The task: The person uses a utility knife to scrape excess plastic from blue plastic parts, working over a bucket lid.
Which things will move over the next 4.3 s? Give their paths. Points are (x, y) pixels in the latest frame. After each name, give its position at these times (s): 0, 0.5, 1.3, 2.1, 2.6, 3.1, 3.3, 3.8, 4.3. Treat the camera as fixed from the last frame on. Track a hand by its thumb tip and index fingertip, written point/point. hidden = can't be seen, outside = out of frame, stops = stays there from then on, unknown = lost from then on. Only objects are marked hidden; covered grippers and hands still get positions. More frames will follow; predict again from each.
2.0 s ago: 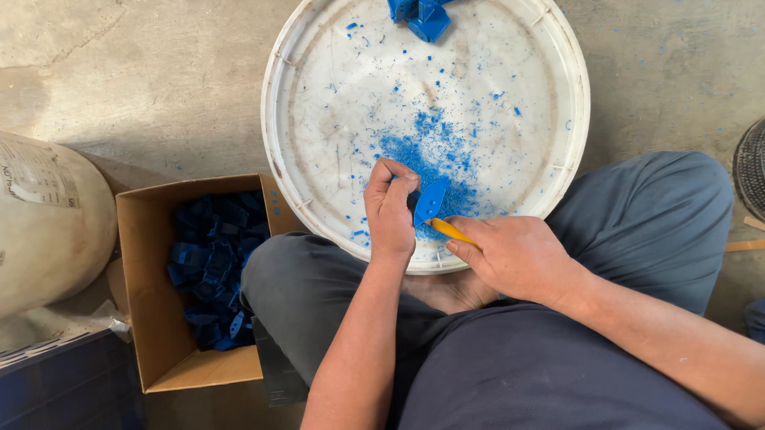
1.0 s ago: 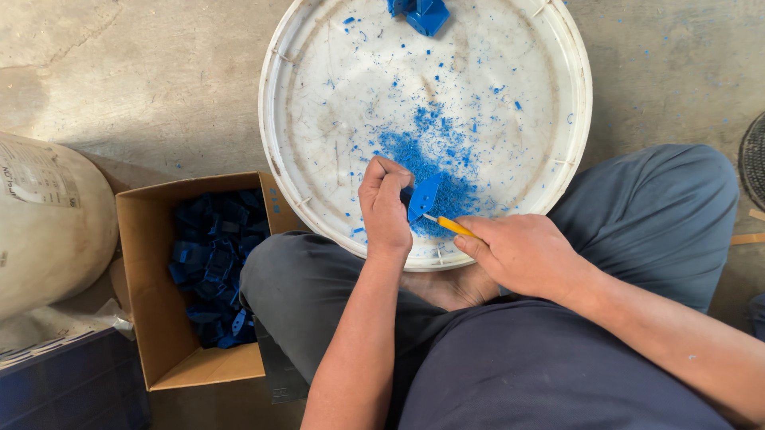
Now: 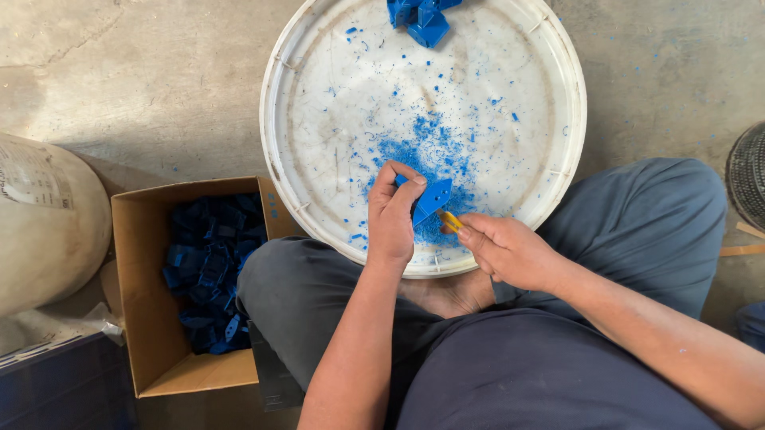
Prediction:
blue plastic part: (429, 198) (430, 201) (430, 203) (432, 204) (430, 205) (439, 199) (440, 202) (442, 207) (445, 224)
yellow utility knife: (453, 223) (456, 237) (454, 222) (458, 224) (458, 242) (480, 206) (479, 192) (472, 200) (472, 234)
left hand: (419, 183)/(415, 184) (419, 186)/(415, 189) (415, 185)/(412, 190) (416, 188)/(412, 194) (414, 188)/(411, 192) (434, 186)/(427, 180) (431, 181)/(430, 183) (472, 221)/(444, 184) (474, 259)/(458, 210)
right hand: (462, 232)/(445, 233) (457, 235)/(439, 253) (456, 236)/(452, 217) (460, 235)/(457, 234) (463, 237)/(443, 258) (484, 223)/(476, 219) (481, 208)/(466, 208) (471, 202)/(460, 219) (484, 242)/(474, 225)

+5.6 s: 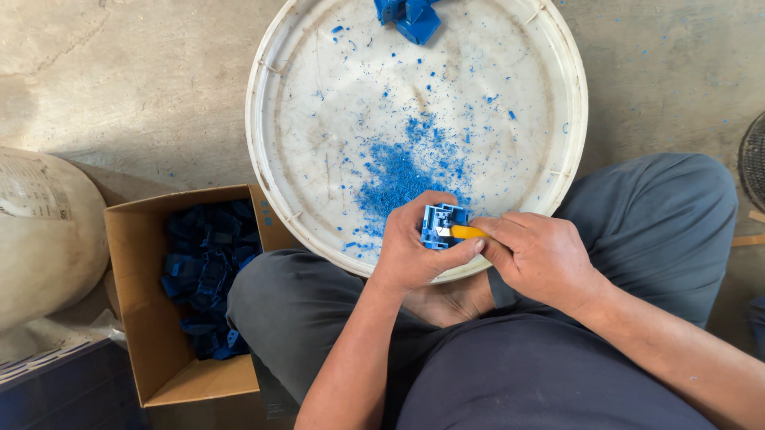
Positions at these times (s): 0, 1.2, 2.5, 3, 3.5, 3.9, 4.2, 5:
left hand: (480, 245)/(460, 210) (477, 253)/(457, 208) (479, 251)/(457, 208) (479, 250)/(457, 207) (478, 238)/(450, 203) (466, 238)/(448, 201) stops

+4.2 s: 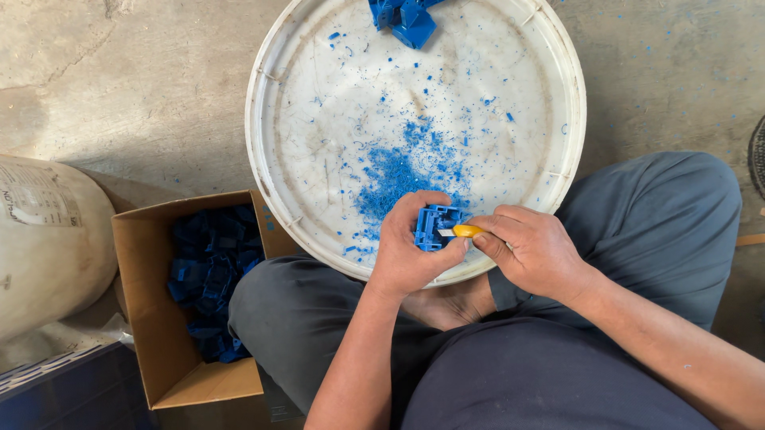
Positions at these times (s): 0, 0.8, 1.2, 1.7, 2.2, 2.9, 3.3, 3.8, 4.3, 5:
left hand: (462, 242)/(447, 207) (464, 241)/(446, 204) (467, 234)/(445, 205) (454, 237)/(450, 204) (454, 238)/(452, 206) (452, 240)/(450, 212) (465, 237)/(441, 203) (462, 234)/(451, 207) (482, 238)/(449, 206) (477, 233)/(451, 207)
right hand: (475, 238)/(470, 224) (473, 239)/(466, 221) (473, 232)/(468, 217) (478, 232)/(477, 225) (476, 231)/(476, 228) (472, 234)/(468, 227) (473, 230)/(465, 202) (479, 223)/(476, 227) (491, 232)/(478, 228) (477, 235)/(470, 233)

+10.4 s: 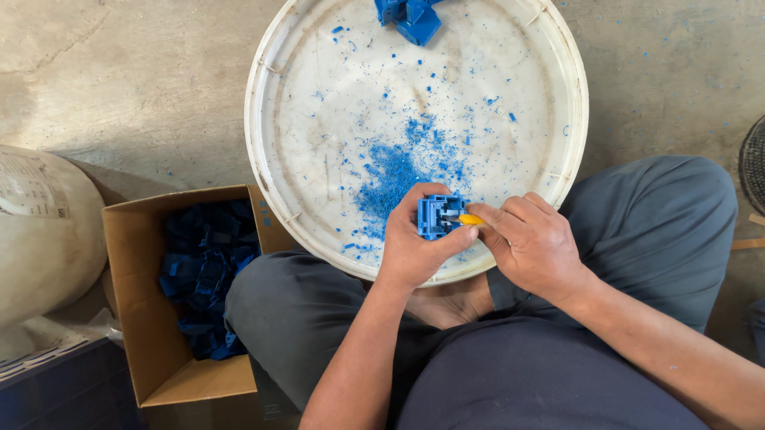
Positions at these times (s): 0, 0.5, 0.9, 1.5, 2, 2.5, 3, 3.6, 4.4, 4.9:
left hand: (473, 231)/(450, 198) (473, 235)/(453, 200) (473, 233)/(452, 199) (474, 233)/(452, 199) (475, 232)/(451, 200) (469, 241)/(453, 205) (471, 246)/(458, 207) (470, 253)/(461, 212) (481, 249)/(462, 208) (477, 253)/(458, 206)
right hand: (481, 231)/(472, 206) (477, 233)/(472, 208) (477, 233)/(472, 209) (479, 232)/(472, 209) (480, 229)/(470, 208) (476, 233)/(472, 235) (479, 229)/(472, 222) (479, 244)/(477, 220) (477, 236)/(474, 217) (482, 233)/(477, 224)

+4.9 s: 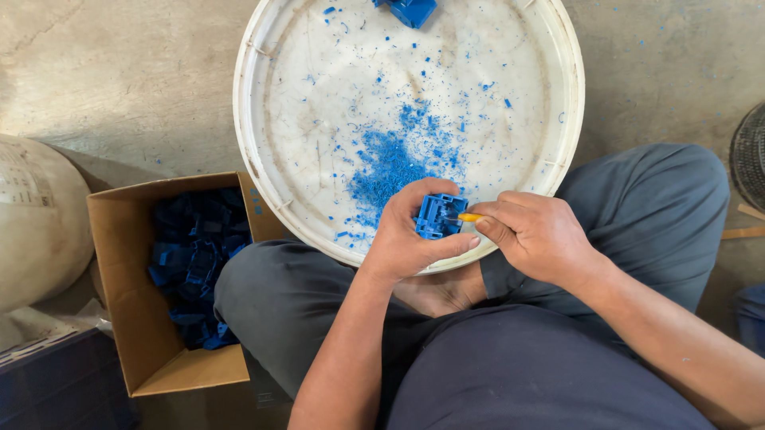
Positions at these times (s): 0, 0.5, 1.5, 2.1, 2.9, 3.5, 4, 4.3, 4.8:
blue plastic part: (441, 216) (442, 222) (444, 217) (454, 223) (470, 206) (459, 193) (476, 204) (479, 206) (484, 208)
yellow utility knife: (470, 217) (464, 226) (476, 221) (532, 189) (520, 200) (512, 171) (494, 191) (507, 193) (510, 195)
left hand: (473, 243)/(454, 196) (465, 242)/(458, 200) (479, 249)/(456, 193) (469, 237)/(451, 194) (460, 181)/(458, 171) (466, 174)/(457, 168) (474, 178)/(473, 170) (476, 178)/(474, 172) (484, 183)/(478, 173)
right hand: (478, 223)/(473, 214) (471, 233)/(471, 226) (490, 225)/(480, 219) (523, 200)/(508, 194) (500, 223)/(497, 204) (491, 199)/(488, 192) (499, 196)/(482, 180) (485, 213)/(491, 189) (480, 217)/(511, 197)

